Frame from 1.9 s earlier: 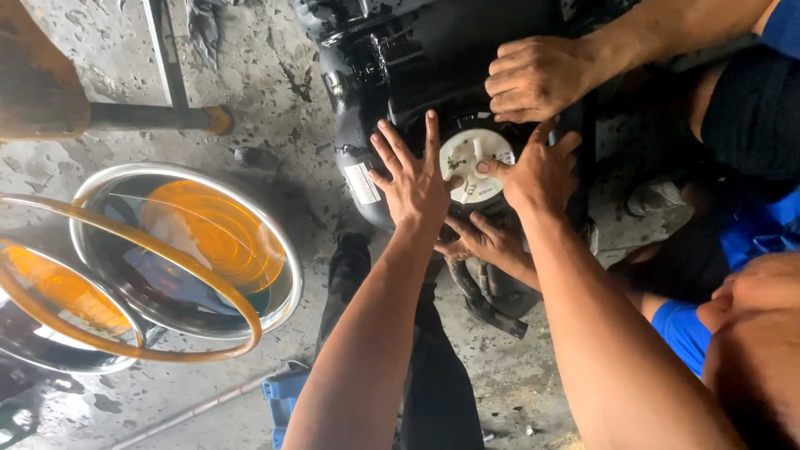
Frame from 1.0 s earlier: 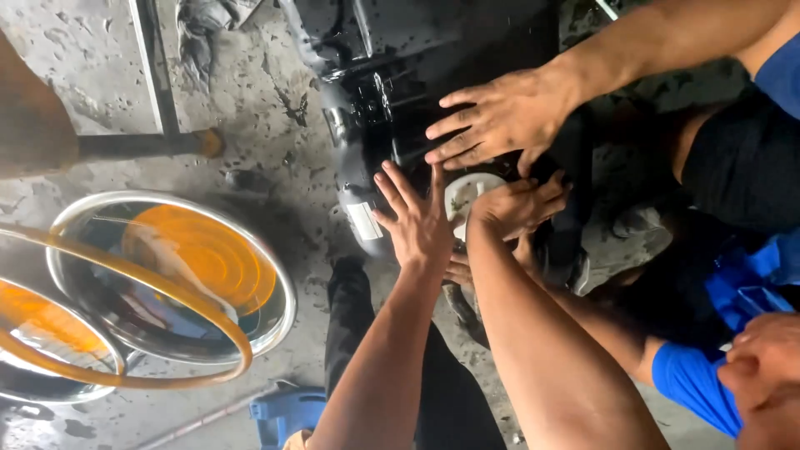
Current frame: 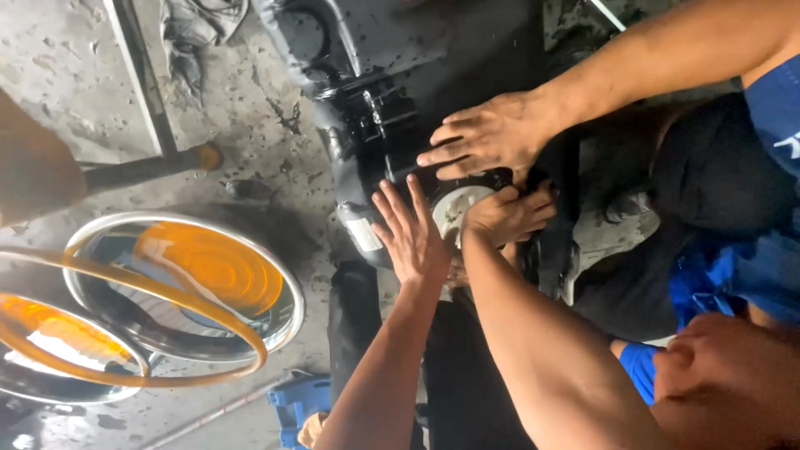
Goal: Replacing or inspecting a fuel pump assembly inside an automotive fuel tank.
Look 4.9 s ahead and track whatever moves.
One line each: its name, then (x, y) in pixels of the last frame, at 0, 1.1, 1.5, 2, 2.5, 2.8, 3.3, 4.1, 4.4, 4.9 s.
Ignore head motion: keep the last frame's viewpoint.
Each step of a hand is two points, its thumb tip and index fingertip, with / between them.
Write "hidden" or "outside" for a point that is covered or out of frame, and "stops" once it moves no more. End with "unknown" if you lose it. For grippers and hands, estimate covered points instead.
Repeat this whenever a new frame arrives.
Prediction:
black plastic fuel tank: (444, 131) (432, 139) (428, 125) (435, 111) (447, 119) (448, 123) (454, 125) (450, 129) (442, 131) (426, 149)
left hand: (455, 232)/(406, 178) (430, 238)/(372, 163) (432, 235)/(367, 163) (434, 230)/(373, 156) (442, 227)/(377, 155) (443, 226)/(376, 156) (442, 227)/(373, 153) (380, 242)/(356, 227) (356, 217)/(350, 219) (340, 205)/(344, 209)
right hand: (510, 187)/(545, 185) (514, 199)/(547, 195) (515, 194)/(548, 188) (522, 175)/(551, 183) (517, 174)/(550, 177) (511, 172)/(547, 174) (513, 175)/(546, 174) (484, 220)/(471, 222) (466, 242)/(456, 236) (469, 254)/(437, 248)

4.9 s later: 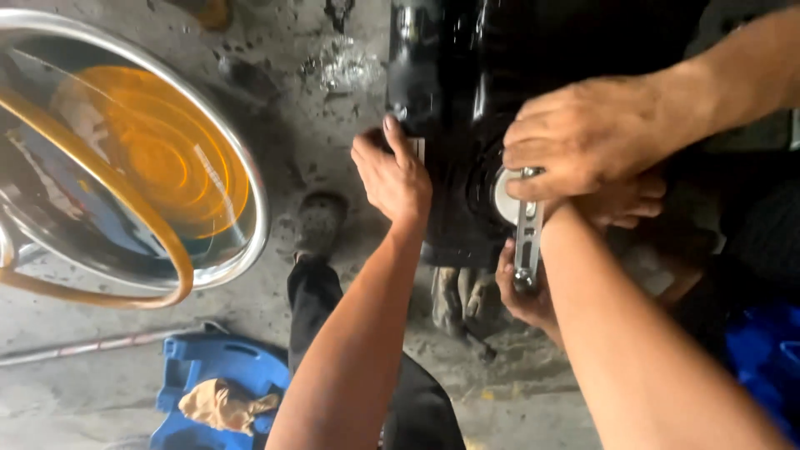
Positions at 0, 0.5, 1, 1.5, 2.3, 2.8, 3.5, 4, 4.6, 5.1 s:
black plastic fuel tank: (531, 69) (519, 61) (535, 41) (555, 54) (555, 88) (567, 88) (568, 100) (508, 149) (478, 159) (478, 159)
left hand: (387, 112)/(378, 125) (386, 109)/(371, 123) (382, 118)/(369, 132) (496, 152)/(492, 72) (506, 146)/(515, 48) (504, 141)/(514, 42) (512, 131)/(515, 40) (492, 155)/(498, 76) (510, 108)/(522, 80) (495, 96)/(519, 64)
right hand: (541, 204)/(514, 184) (494, 158)/(494, 119) (551, 111)/(587, 98) (596, 140)/(609, 176) (527, 122)/(510, 95) (551, 144)/(557, 147) (541, 108)/(529, 67) (528, 126)/(502, 96) (553, 118)/(530, 87) (548, 108)/(537, 74)

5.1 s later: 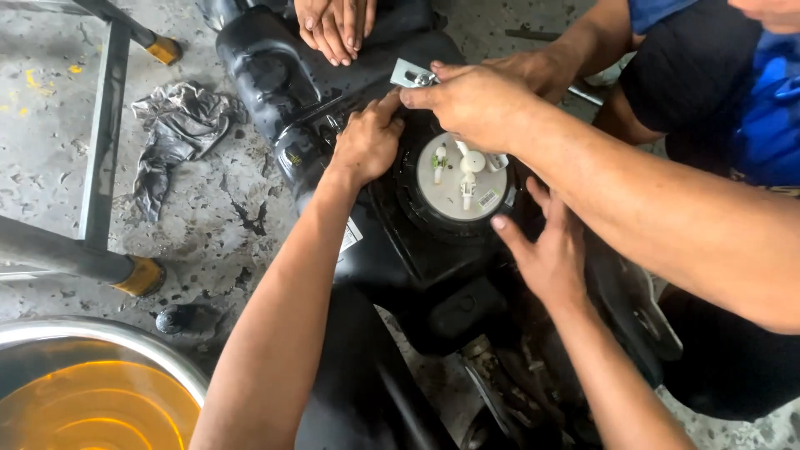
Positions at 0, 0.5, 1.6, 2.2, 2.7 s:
left hand: (401, 122)/(404, 96) (387, 111)/(388, 79) (408, 110)/(396, 77) (402, 106)/(399, 52) (390, 59)/(389, 57)
right hand: (454, 119)/(425, 100) (481, 90)/(458, 107) (442, 108)/(416, 92) (444, 99)/(399, 91) (438, 91)/(402, 92)

